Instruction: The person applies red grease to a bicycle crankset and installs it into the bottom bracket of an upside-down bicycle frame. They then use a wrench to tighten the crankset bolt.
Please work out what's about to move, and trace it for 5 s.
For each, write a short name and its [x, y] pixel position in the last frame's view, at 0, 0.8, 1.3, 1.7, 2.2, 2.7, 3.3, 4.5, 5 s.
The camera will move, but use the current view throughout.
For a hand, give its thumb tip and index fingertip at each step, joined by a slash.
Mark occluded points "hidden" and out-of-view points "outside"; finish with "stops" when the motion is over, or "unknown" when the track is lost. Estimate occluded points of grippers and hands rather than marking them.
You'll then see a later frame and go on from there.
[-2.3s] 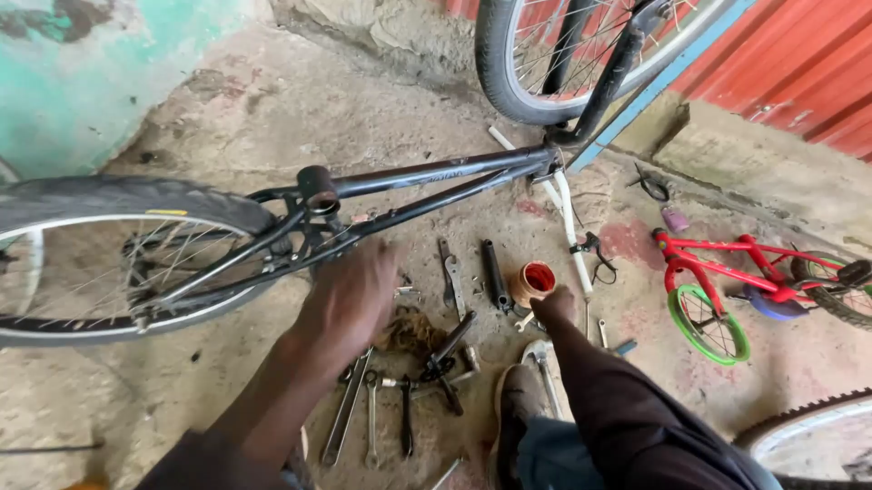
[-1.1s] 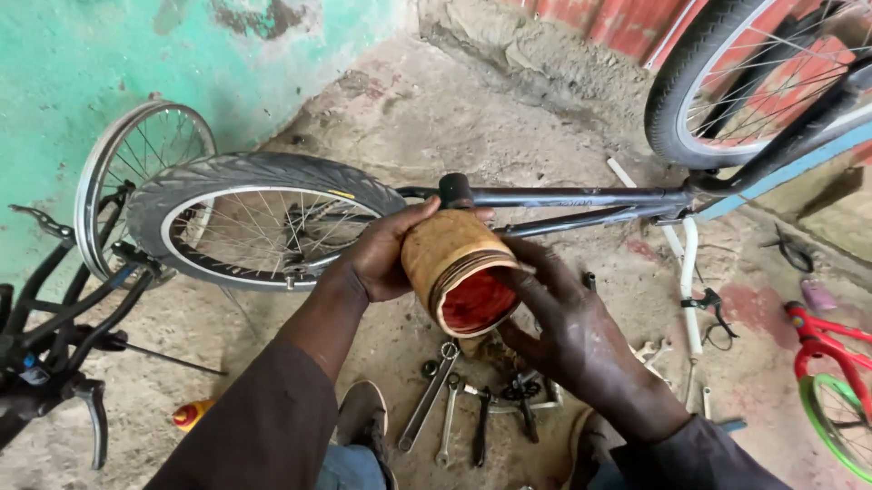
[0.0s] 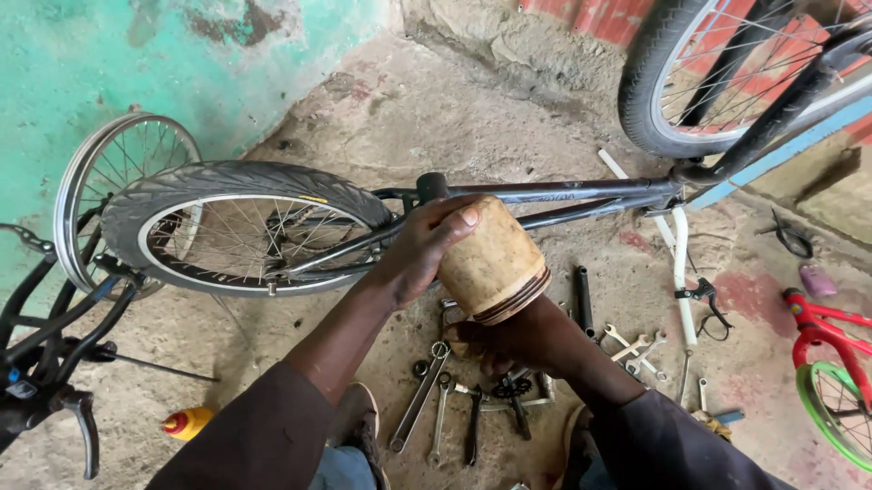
tan jar of red grease: [490, 259] [471, 264] [374, 201] [484, 228] [447, 269] [510, 298] [450, 229] [585, 296] [567, 298]
left hand: [487, 223]/[499, 195] [442, 227]/[471, 209] [315, 161]/[359, 168] [439, 176]/[459, 185] [416, 214]/[464, 225] [503, 257]/[513, 237] [397, 183]/[434, 175] [452, 319]/[426, 311] [425, 298]/[409, 301]
right hand: [453, 332]/[474, 341] [467, 331]/[458, 340] [457, 324]/[452, 267] [485, 247]/[563, 211] [486, 321]/[496, 273] [468, 376]/[473, 382] [469, 339]/[469, 253] [567, 299]/[620, 268] [557, 297]/[599, 273]

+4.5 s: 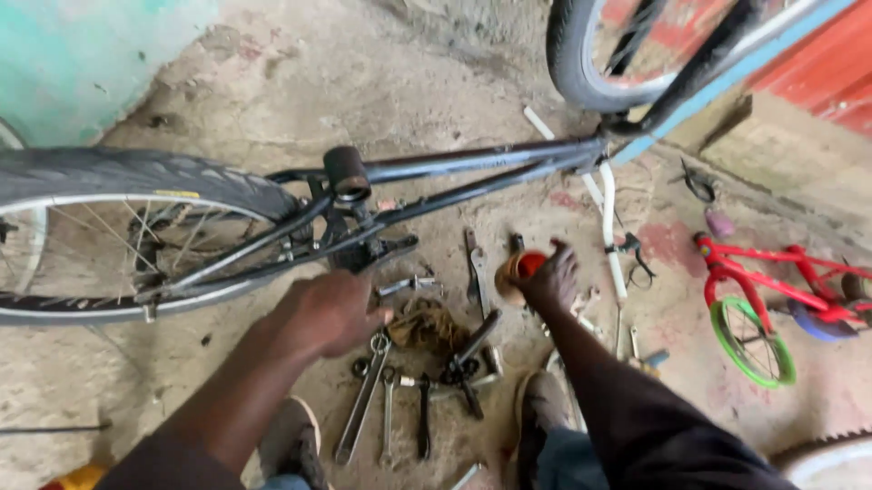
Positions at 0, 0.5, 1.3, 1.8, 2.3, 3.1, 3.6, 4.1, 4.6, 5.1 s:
left hand: [383, 320]/[354, 312] [351, 298]/[334, 302] [350, 343]/[349, 341] [382, 339]/[379, 324] [380, 321]/[386, 317] [488, 310]/[486, 316] [396, 307]/[397, 303] [386, 378]/[384, 364] [390, 364]/[385, 363] [353, 339]/[350, 332]
right hand: [505, 278]/[553, 242] [494, 275]/[534, 248] [507, 267]/[535, 212] [523, 276]/[547, 214] [516, 286]/[531, 226] [511, 296]/[519, 239] [515, 300]/[524, 239] [504, 300]/[510, 256] [500, 308]/[512, 264] [508, 330]/[508, 285]

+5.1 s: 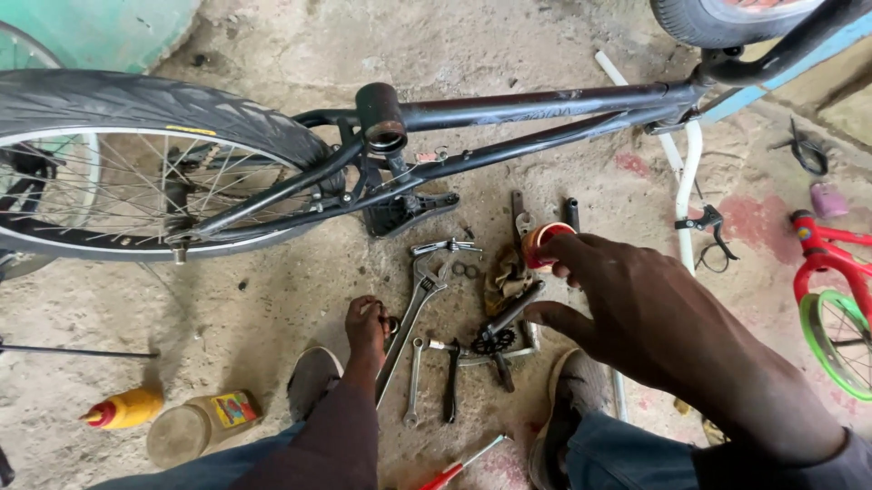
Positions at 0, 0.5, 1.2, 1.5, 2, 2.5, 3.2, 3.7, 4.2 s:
black crank arm with sprocket and spindle: [499, 332] [499, 332] [499, 332] [499, 332] [512, 317] [493, 363] [172, 15] outside outside
small black bearing cup: [390, 325] [395, 329] [424, 327] hidden hidden hidden hidden [229, 66] [225, 68]
left hand: [377, 306]/[374, 299] [405, 332]/[392, 328] [418, 307]/[419, 306] [474, 320]/[468, 324] [499, 328]/[476, 319] [488, 355]/[477, 346] [224, 53]/[227, 90] [136, 32]/[164, 76] [136, 35]/[155, 70]
right hand: [543, 316]/[548, 262] [543, 338]/[538, 278] [562, 302]/[565, 253] [560, 302]/[570, 255] [557, 317]/[566, 270] [564, 304]/[574, 254] [519, 171]/[521, 153] [397, 211]/[389, 169] [361, 234]/[383, 163]

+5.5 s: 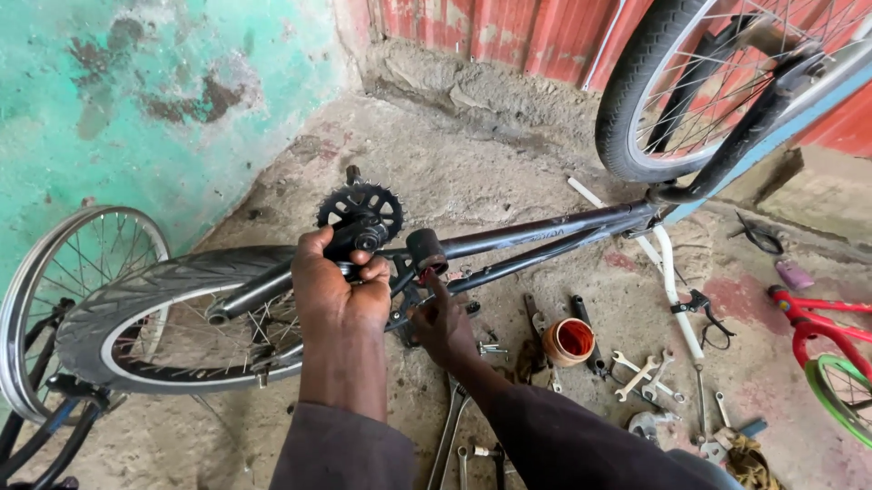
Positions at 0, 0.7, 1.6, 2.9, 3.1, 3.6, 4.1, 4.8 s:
black crank arm with sprocket and spindle: [352, 229] [360, 230] [364, 226] [360, 229] [356, 231] [366, 234] [370, 234] [374, 235]
small black bearing cup: [367, 238] [373, 243] [375, 242] [373, 242] [374, 243] [382, 246] stops
left hand: [325, 221]/[322, 243] [331, 225]/[328, 247] [333, 226]/[330, 246] [332, 229]/[327, 248] [332, 228]/[330, 243] [342, 228]/[340, 245] stops
right hand: [413, 316]/[430, 273] [432, 289]/[435, 274] [432, 285]/[435, 276] [445, 322]/[435, 283] [460, 308]/[435, 273] [449, 316]/[438, 270] [439, 291]/[440, 276] [411, 305]/[425, 277]

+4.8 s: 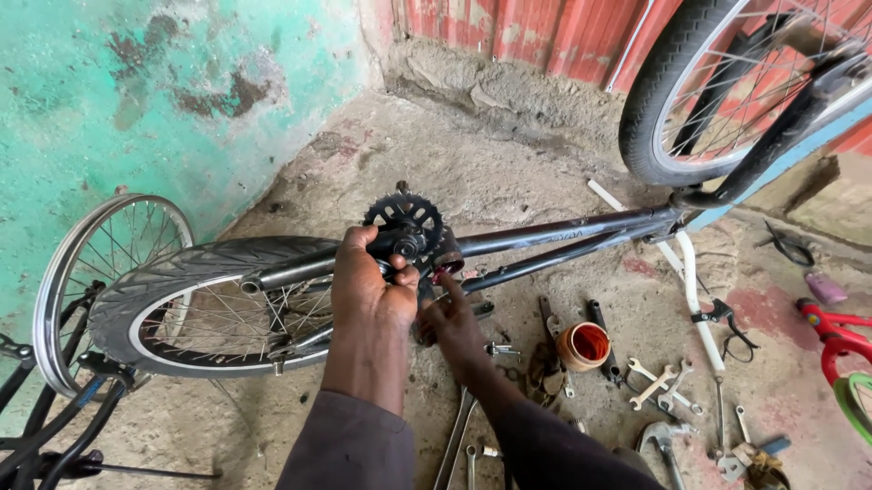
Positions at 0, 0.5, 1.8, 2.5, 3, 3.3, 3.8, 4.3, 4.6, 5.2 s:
black crank arm with sprocket and spindle: [395, 231] [379, 194] [420, 164] [494, 156] [511, 156] [523, 161] [489, 162] [448, 162] [440, 177] [435, 198]
small black bearing cup: [407, 245] hidden hidden hidden [443, 114] [464, 293] [472, 339] [477, 319] stops
left hand: [369, 225]/[365, 241] [400, 190]/[391, 187] [426, 164]/[421, 149] [492, 155]/[497, 139] [431, 74]/[447, 65] [448, 280]/[448, 270] [454, 340]/[449, 322] [454, 314]/[465, 302] stops
right hand: [428, 301]/[443, 274] [573, 171]/[590, 154] [513, 191]/[535, 185] [461, 164]/[515, 91] [487, 153]/[558, 111] [505, 154]/[576, 113] [486, 136]/[531, 122] [438, 135]/[454, 137] [427, 151]/[442, 149] [418, 178]/[432, 185]

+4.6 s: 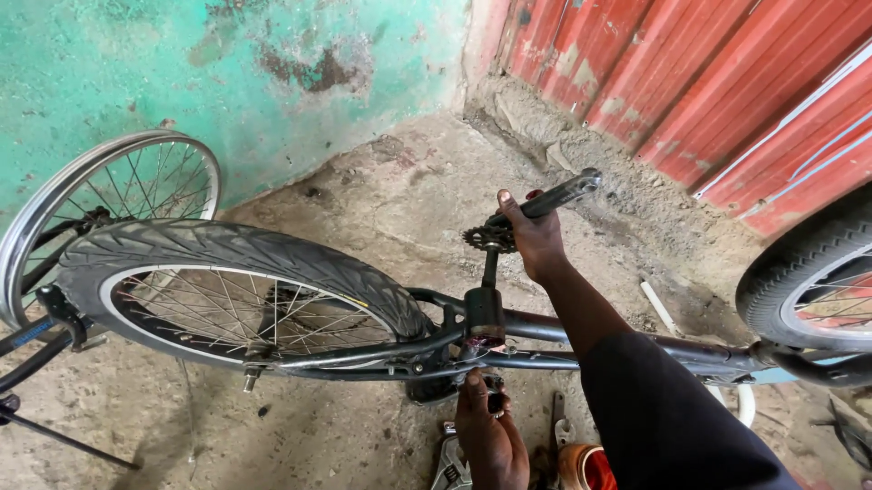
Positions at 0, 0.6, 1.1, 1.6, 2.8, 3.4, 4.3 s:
black crank arm with sprocket and spindle: [507, 229] [493, 250] [520, 228] [598, 255] [585, 269] [583, 270] [534, 246]
small black bearing cup: [493, 397] [493, 395] [480, 395] [400, 393] [477, 285] [479, 285] hidden
left hand: [470, 377]/[483, 373] [470, 376]/[482, 373] [445, 386]/[469, 370] [374, 387]/[387, 377] [484, 267]/[476, 295] [498, 265]/[481, 293] [404, 236]/[385, 228]
right hand: [505, 197]/[518, 200] [484, 222]/[495, 234] [519, 196]/[535, 206] [653, 238]/[636, 245] [649, 258]/[613, 269] [647, 257]/[610, 266] [569, 216]/[556, 224]

